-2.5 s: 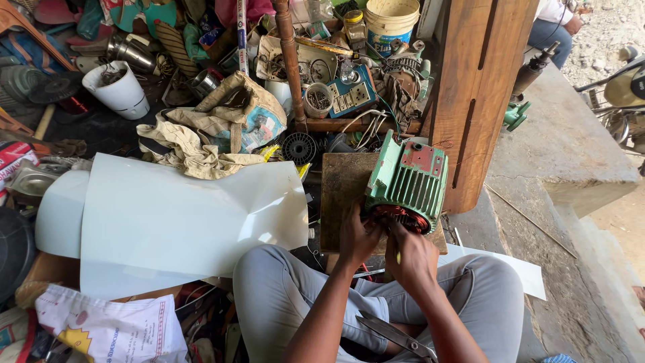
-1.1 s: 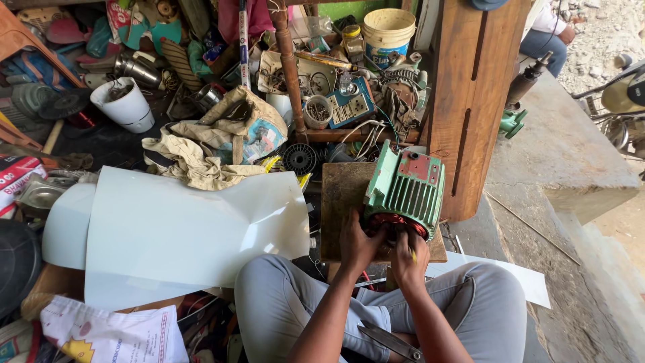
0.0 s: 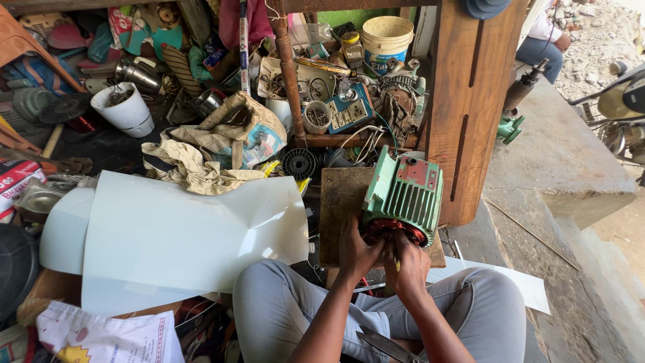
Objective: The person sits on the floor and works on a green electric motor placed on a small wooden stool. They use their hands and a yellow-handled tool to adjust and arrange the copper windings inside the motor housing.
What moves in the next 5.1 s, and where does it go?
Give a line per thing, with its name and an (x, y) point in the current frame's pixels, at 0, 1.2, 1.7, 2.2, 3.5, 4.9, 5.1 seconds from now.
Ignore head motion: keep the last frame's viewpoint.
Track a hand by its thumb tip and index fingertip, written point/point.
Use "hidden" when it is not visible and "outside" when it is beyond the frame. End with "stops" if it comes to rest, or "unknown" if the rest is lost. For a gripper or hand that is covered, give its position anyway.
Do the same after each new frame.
thin yellow-handled tool: (397, 263) (406, 285) (422, 288) (408, 253) (407, 287) (441, 272) (438, 276)
left hand: (385, 235)/(361, 214) (388, 231)/(361, 216) (388, 230)/(369, 220) (389, 232)/(367, 218) (387, 228)/(360, 214) (376, 168)/(382, 172) (374, 167)/(379, 173)
right hand: (390, 243)/(392, 236) (392, 267)/(387, 244) (406, 257)/(407, 239) (397, 240)/(398, 241) (393, 270)/(389, 242) (426, 242)/(424, 224) (430, 246)/(424, 225)

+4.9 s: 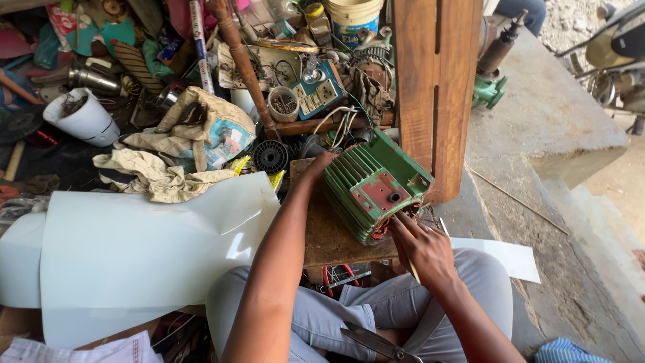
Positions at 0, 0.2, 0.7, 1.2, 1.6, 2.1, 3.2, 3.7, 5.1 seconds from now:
thin yellow-handled tool: (413, 270) (411, 272) (416, 262) (407, 271) (417, 251) (424, 249) (401, 265) (400, 271) (393, 264)
left hand: (348, 157)/(354, 160) (345, 157)/(352, 162) (352, 147)/(361, 143) (355, 146)/(362, 142) (350, 149)/(353, 154) (359, 249)/(359, 244) (391, 246)/(384, 216) (378, 225)/(374, 223) (378, 226)/(374, 219)
right hand: (396, 238)/(393, 219) (402, 241)/(394, 219) (396, 233)/(391, 214) (393, 239)/(392, 215) (397, 225)/(395, 206) (399, 224)/(395, 210) (392, 238)/(386, 209) (387, 234)/(380, 217) (382, 234)/(378, 214)

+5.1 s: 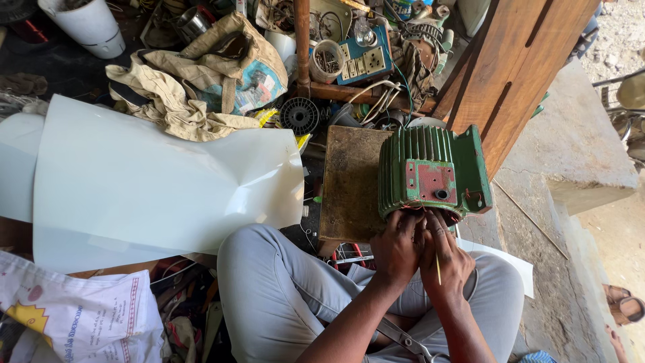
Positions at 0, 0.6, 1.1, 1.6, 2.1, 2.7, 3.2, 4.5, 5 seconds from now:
thin yellow-handled tool: (437, 267) (424, 247) (452, 279) (438, 244) (423, 263) (437, 256) (399, 251) (414, 276) (462, 259)
left hand: (422, 223)/(419, 215) (419, 227)/(419, 214) (424, 224)/(421, 218) (420, 224)/(417, 212) (419, 225)/(414, 215) (417, 225)/(421, 214) (425, 238)/(419, 219) (427, 262)/(423, 230) (435, 252)/(429, 225)
right hand: (429, 233)/(430, 212) (419, 227)/(425, 208) (440, 239)/(437, 221) (426, 219)/(426, 215) (420, 241)/(424, 215) (428, 231)/(427, 213) (421, 233)/(426, 226) (432, 253)/(425, 219) (448, 231)/(446, 213)

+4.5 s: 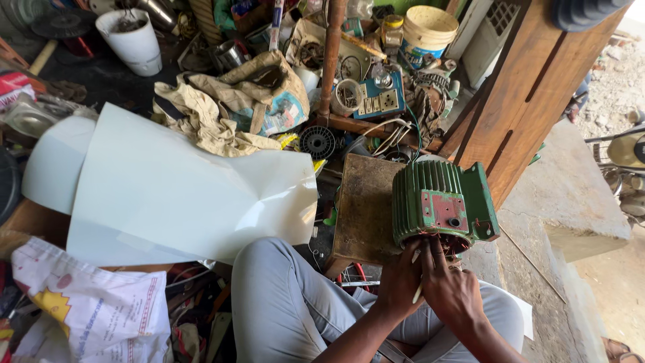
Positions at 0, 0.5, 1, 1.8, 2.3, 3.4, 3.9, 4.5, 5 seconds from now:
thin yellow-handled tool: (417, 292) (463, 280) (446, 285) (461, 303) (450, 287) (448, 305) (441, 294) (431, 275) (430, 280)
left hand: (430, 279)/(427, 249) (438, 269)/(434, 243) (432, 270)/(433, 243) (439, 271)/(435, 245) (434, 268)/(434, 244) (438, 242)/(423, 229) (429, 243)/(422, 237) (424, 242)/(423, 233) (430, 250)/(424, 238)
right hand: (435, 272)/(429, 239) (451, 252)/(449, 235) (441, 258)/(444, 236) (453, 266)/(446, 243) (443, 258)/(445, 238) (443, 266)/(442, 248) (437, 259)/(439, 237) (429, 252)/(435, 231) (428, 262)/(436, 234)

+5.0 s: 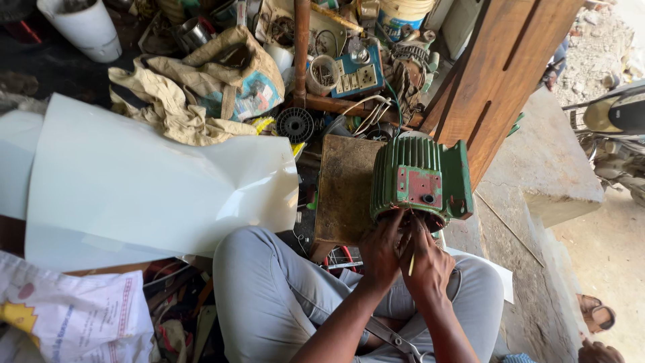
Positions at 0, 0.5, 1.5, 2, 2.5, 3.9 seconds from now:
thin yellow-handled tool: (411, 263) (432, 268) (422, 266) (414, 270) (393, 272) (417, 275)
left hand: (410, 233)/(404, 221) (413, 235)/(412, 222) (409, 240)/(409, 220) (412, 248)/(413, 226) (418, 254)/(409, 225) (413, 254)/(411, 232)
right hand: (409, 245)/(416, 217) (424, 238)/(423, 219) (417, 241)/(419, 217) (418, 250)/(420, 217) stops

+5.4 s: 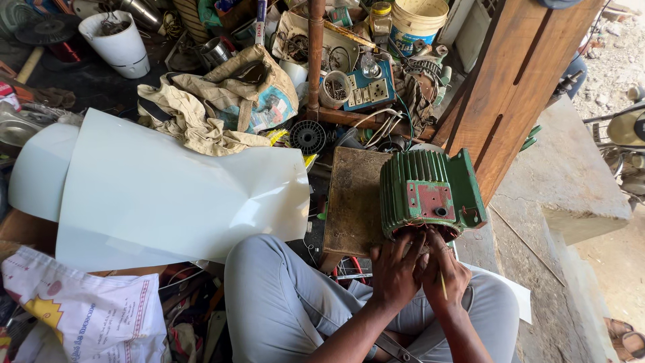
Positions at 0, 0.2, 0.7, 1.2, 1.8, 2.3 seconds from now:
thin yellow-handled tool: (443, 285) (446, 283) (438, 265) (439, 293) (427, 285) (399, 275)
right hand: (434, 251)/(432, 231) (437, 249)/(435, 229) (430, 239)/(432, 222) (433, 256)/(434, 238) (425, 264)/(429, 235) (421, 251)/(420, 225)

